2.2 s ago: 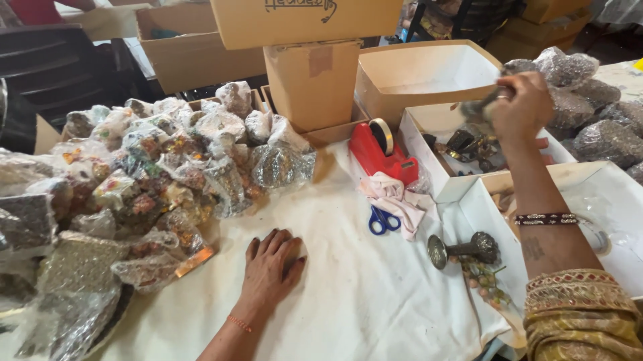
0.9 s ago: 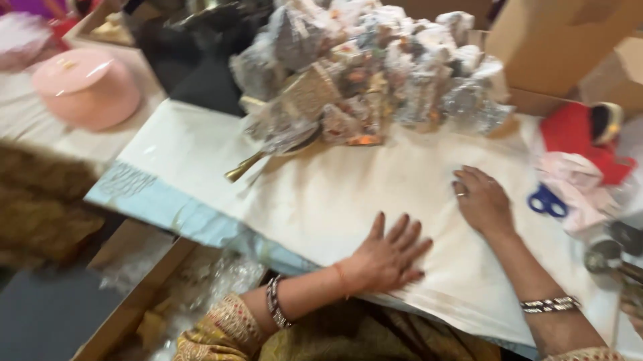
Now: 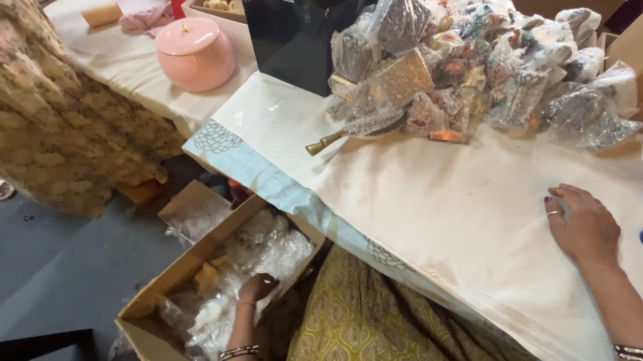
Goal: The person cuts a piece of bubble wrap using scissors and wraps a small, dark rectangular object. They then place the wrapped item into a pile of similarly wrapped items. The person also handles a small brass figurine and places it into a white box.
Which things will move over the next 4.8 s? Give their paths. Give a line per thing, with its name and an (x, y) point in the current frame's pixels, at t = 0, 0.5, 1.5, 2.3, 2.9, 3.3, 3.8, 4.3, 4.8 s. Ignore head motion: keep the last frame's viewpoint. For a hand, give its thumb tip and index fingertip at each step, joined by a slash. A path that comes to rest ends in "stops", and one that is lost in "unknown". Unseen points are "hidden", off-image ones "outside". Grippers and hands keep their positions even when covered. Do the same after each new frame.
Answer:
clear bubble wrap sheet: hidden (289, 266) (292, 265) (238, 255) (295, 274) (294, 271) (316, 281) (420, 256) (457, 222)
left hand: (279, 279)/(274, 277) (298, 284)/(277, 269) (285, 281)/(285, 261) (217, 252)/(200, 233) (292, 296)/(292, 259) (285, 290)/(288, 265) (266, 272)/(264, 258) (262, 286)/(249, 274) (250, 261)/(247, 266)
right hand: (551, 202)/(555, 196) (542, 206)/(544, 197) (544, 211)/(545, 201) (542, 205)/(546, 195) (316, 298)/(308, 255) (318, 283)/(317, 279) (392, 303)/(375, 293) (504, 209)/(500, 210) (561, 178)/(552, 180)

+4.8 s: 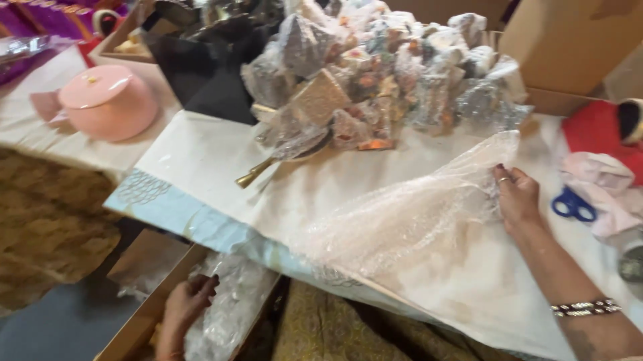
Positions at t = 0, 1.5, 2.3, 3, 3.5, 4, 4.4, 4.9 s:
clear bubble wrap sheet: (412, 219) (461, 210) (441, 208) (447, 202) (443, 220) (444, 207) (449, 180) (491, 209)
left hand: (216, 280)/(215, 285) (433, 131)/(425, 140) (450, 153)/(446, 152) (414, 124)/(414, 135) (432, 140)/(428, 156) (406, 129)/(403, 140) (386, 119)/(383, 129) (457, 181)/(455, 182)
right hand: (496, 167)/(489, 169) (562, 176)/(561, 172) (527, 176)/(521, 172) (563, 173)/(570, 164) (501, 175)/(540, 143) (538, 171)/(551, 156) (487, 214)/(484, 190) (528, 177)/(542, 165)

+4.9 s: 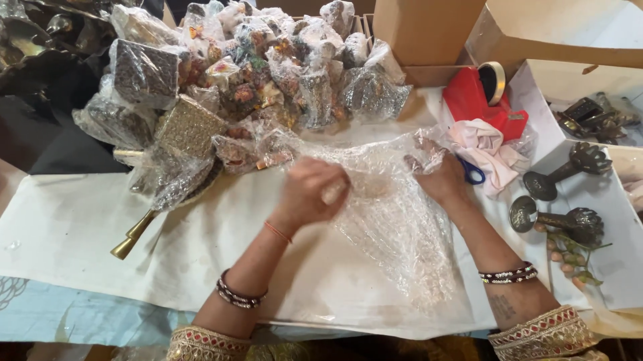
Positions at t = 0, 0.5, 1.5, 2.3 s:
clear bubble wrap sheet: (387, 201) (377, 201) (360, 177) (356, 172)
left hand: (346, 186)/(344, 187) (335, 240)/(339, 232) (337, 221)/(344, 218) (342, 167)/(340, 165)
right hand: (411, 157)/(420, 141) (425, 162)/(417, 148) (400, 171)/(413, 145) (391, 178)/(382, 167)

